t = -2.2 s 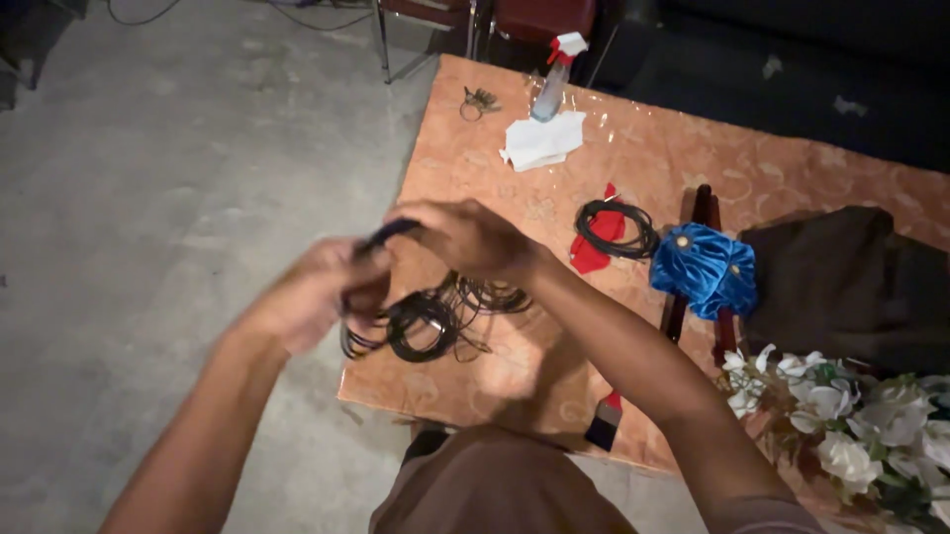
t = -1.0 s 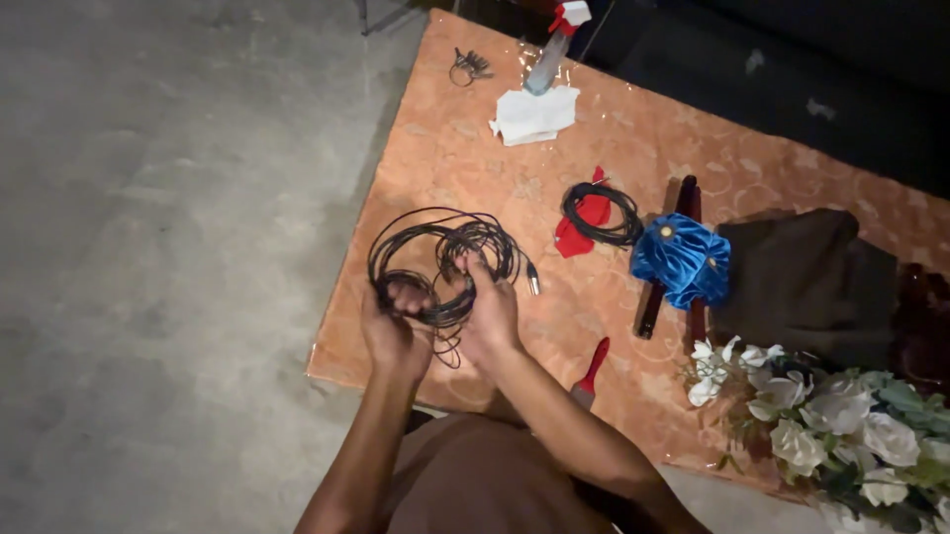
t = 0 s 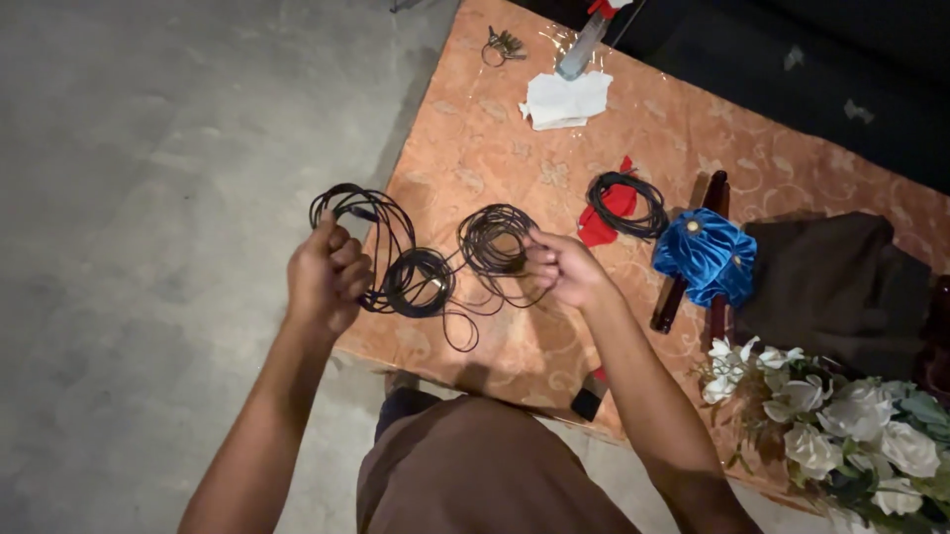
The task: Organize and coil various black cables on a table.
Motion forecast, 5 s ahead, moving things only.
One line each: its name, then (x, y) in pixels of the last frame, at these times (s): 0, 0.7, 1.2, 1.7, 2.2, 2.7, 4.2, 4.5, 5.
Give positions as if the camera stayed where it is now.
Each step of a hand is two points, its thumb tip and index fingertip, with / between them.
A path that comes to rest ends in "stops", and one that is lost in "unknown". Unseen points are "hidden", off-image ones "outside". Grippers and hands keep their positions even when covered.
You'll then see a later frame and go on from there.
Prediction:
large black cable coil with jack plug: (364, 245) (368, 245) (450, 240) (416, 269) (335, 248) (398, 230) (437, 279) (417, 295) (387, 252)
left hand: (329, 211)/(332, 248) (349, 224)/(367, 241) (371, 227)/(407, 239) (381, 203)/(360, 255) (273, 170)/(264, 226) (318, 232)/(350, 269) (432, 233)/(459, 251) (404, 243)/(433, 255) (344, 216)/(340, 251)
right hand: (535, 228)/(529, 242) (397, 290)/(389, 249) (476, 225)/(469, 200) (493, 232)/(487, 206) (531, 196)/(526, 191) (470, 245)/(469, 264) (441, 285)/(439, 286) (424, 294)/(421, 277) (481, 227)/(469, 238)

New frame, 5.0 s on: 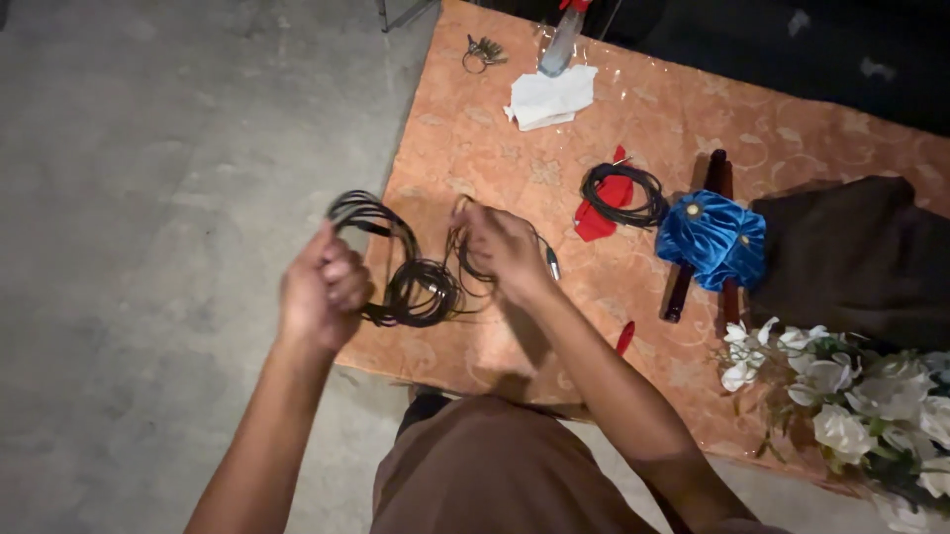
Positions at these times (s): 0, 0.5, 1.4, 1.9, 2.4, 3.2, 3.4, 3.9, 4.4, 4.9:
large black cable coil with jack plug: (374, 255) (291, 240) (258, 182) (262, 232) (398, 282) (384, 259) (393, 256) (415, 249) (173, 135) (248, 178)
small tightly coiled black cable: (423, 292) (423, 292) (423, 292) (423, 292) (423, 292) (423, 292) (423, 292) (423, 292) (472, 290) (519, 197)
thin black cable with silver XLR connector: (497, 249) (497, 249) (497, 249) (497, 249) (497, 249) (497, 249) (497, 249) (497, 249) (480, 252) (521, 173)
left hand: (328, 224)/(327, 258) (232, 208)/(239, 247) (195, 168)/(221, 209) (176, 201)/(172, 253) (371, 226)/(373, 264) (322, 226)/(334, 249) (320, 227)/(346, 237) (415, 255)/(414, 241) (23, 38)/(22, 138) (156, 96)/(169, 167)
right hand: (465, 223)/(455, 235) (483, 266)/(484, 277) (448, 286)/(440, 274) (500, 262)/(492, 251) (418, 189)/(427, 194) (405, 283)/(407, 235) (432, 258)/(421, 239) (460, 228)/(444, 226) (473, 233)/(468, 229) (532, 100)/(534, 120)

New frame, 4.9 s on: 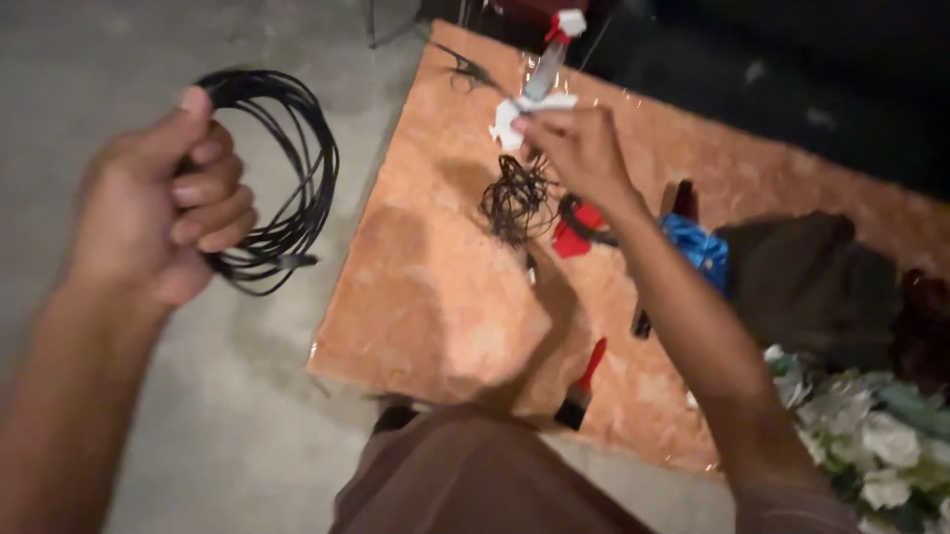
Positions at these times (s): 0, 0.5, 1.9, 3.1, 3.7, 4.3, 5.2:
large black cable coil with jack plug: (264, 178) (306, 223) (435, 269) (374, 280) (323, 302) (264, 210) (310, 147)
small tightly coiled black cable: (517, 208) (491, 281) (477, 257) (477, 257) (477, 257) (477, 257) (369, 306)
thin black cable with silver XLR connector: (520, 185) (495, 210) (487, 188) (487, 188) (487, 188) (482, 211) (469, 255)
left hand: (182, 95)/(189, 163) (230, 130)/(226, 191) (386, 272)/(401, 274) (356, 283)/(350, 324) (335, 302)/(352, 309) (244, 210)/(258, 247) (321, 147)/(323, 185)
right hand: (529, 119)/(529, 137) (532, 203)/(532, 200) (464, 263)/(466, 270) (478, 222)/(459, 232) (355, 338)/(345, 324) (456, 278)/(452, 250) (458, 233)/(450, 216)

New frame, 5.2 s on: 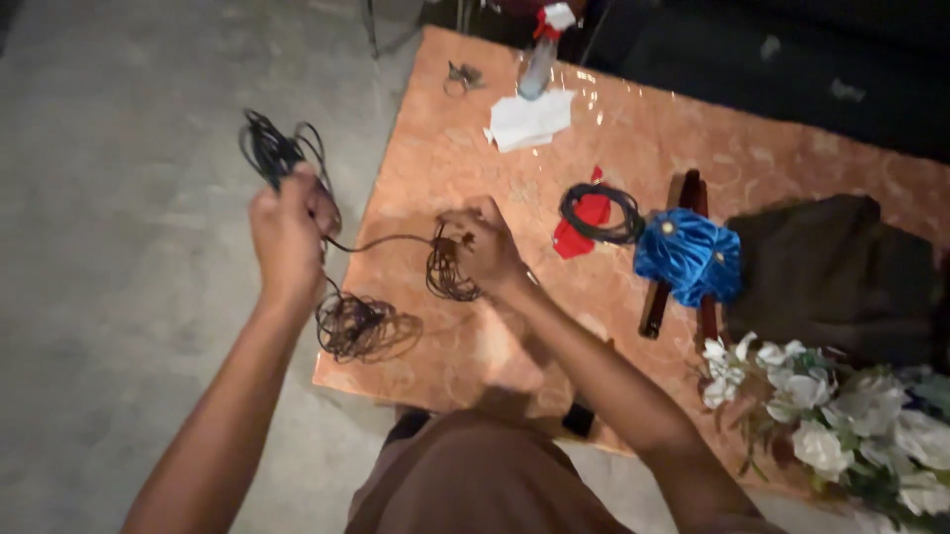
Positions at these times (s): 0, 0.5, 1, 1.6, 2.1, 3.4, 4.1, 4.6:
large black cable coil with jack plug: (289, 171) (366, 215) (430, 237) (479, 240) (649, 100) (743, 139) (741, 146) (702, 153)
small tightly coiled black cable: (350, 326) (350, 327) (353, 322) (380, 349) (531, 280) (521, 307) (521, 307) (529, 305)
thin black cable with silver XLR connector: (457, 267) (448, 291) (457, 311) (457, 311) (524, 286) (483, 316) (488, 313) (476, 300)
left hand: (301, 169)/(305, 207) (375, 211)/(380, 235) (431, 229)/(448, 236) (362, 221)/(381, 231) (399, 271)/(398, 271) (465, 282)/(477, 273) (472, 300)/(478, 293) (536, 298)/(534, 288)
right hand: (451, 243)/(441, 226) (422, 258)/(418, 242) (431, 279)/(434, 258) (510, 223)/(501, 211) (708, 101)/(706, 93) (829, 116)/(825, 116) (824, 130)/(818, 124) (773, 141)/(770, 157)

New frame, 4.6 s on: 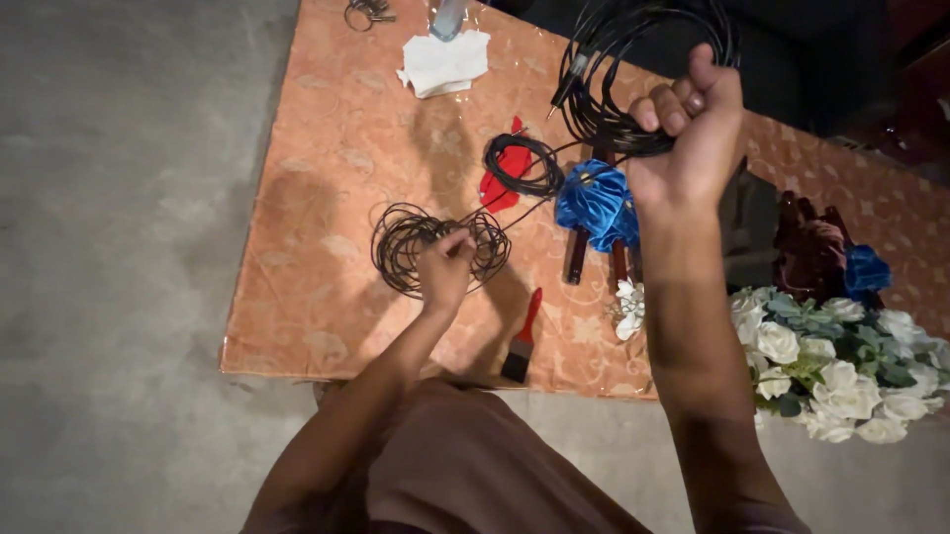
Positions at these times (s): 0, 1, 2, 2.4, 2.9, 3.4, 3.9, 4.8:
large black cable coil with jack plug: (641, 74) (607, 96) (433, 241) (194, 73) (284, 106) (203, 152) outside (157, 202)
small tightly coiled black cable: (472, 248) (481, 259) (453, 292) (426, 208) (390, 229) (390, 229) (415, 208) (519, 184)
thin black cable with silver XLR connector: (413, 249) (424, 246) (450, 272) (433, 211) (416, 189) (420, 194) (397, 204) (455, 183)
left hand: (473, 243)/(469, 233) (465, 246)/(471, 242) (432, 217)/(426, 210) (113, 12)/(95, 50) (241, 48)/(204, 78) (171, 118)/(143, 151) outside (68, 184)/(47, 229)
right hand: (706, 60)/(703, 77) (613, 120)/(613, 98) (488, 205)/(482, 212) (541, 192)/(532, 202) (473, 207)/(471, 197) (312, 227)/(307, 221) (423, 230)/(402, 185) (574, 167)/(556, 170)

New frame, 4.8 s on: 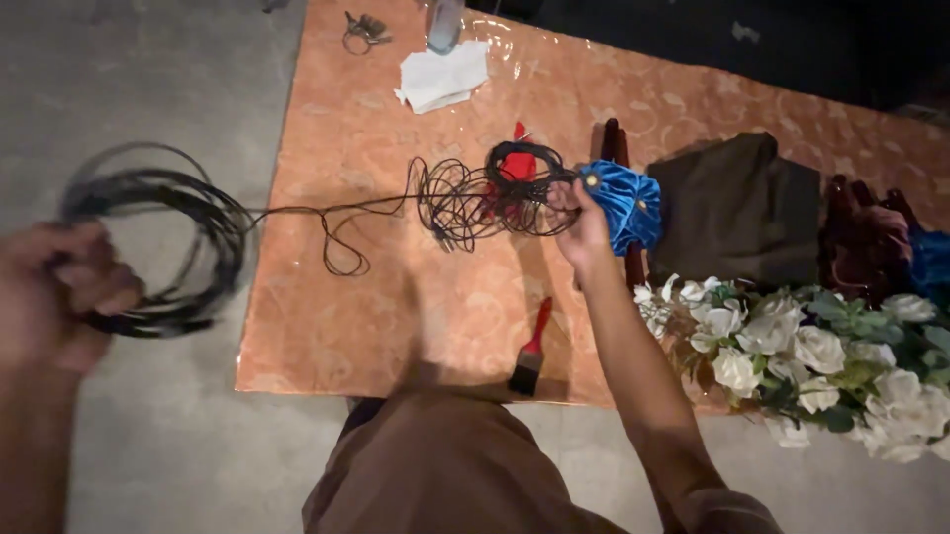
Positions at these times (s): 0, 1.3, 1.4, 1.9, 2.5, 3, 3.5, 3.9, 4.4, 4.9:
large black cable coil with jack plug: (160, 245) (291, 323) (288, 323) (267, 339) (237, 342) (287, 297) (325, 274) (234, 294) (174, 284) (303, 278)
small tightly coiled black cable: (522, 200) (435, 263) stops
thin black cable with silver XLR connector: (457, 203) (438, 181) (438, 181) (438, 181) (440, 233) (436, 191) (436, 191) (436, 191) (415, 197) (435, 182)
left hand: (76, 235)/(59, 278) (266, 332)/(271, 339) (268, 335)/(272, 345) (249, 325)/(257, 352) (233, 344)/(208, 369) (318, 322)/(313, 310) (285, 284)/(259, 267) (176, 292)/(202, 319) (128, 275)/(148, 315) (284, 243)/(294, 267)
right hand: (578, 180)/(560, 184) (320, 261)/(292, 233) (295, 291)/(252, 256) (303, 299)/(273, 287) (354, 188)/(358, 191) (302, 276)/(294, 264) (329, 312)/(325, 295) (326, 324)/(312, 287) (443, 212)/(445, 206) (347, 218)/(340, 206)

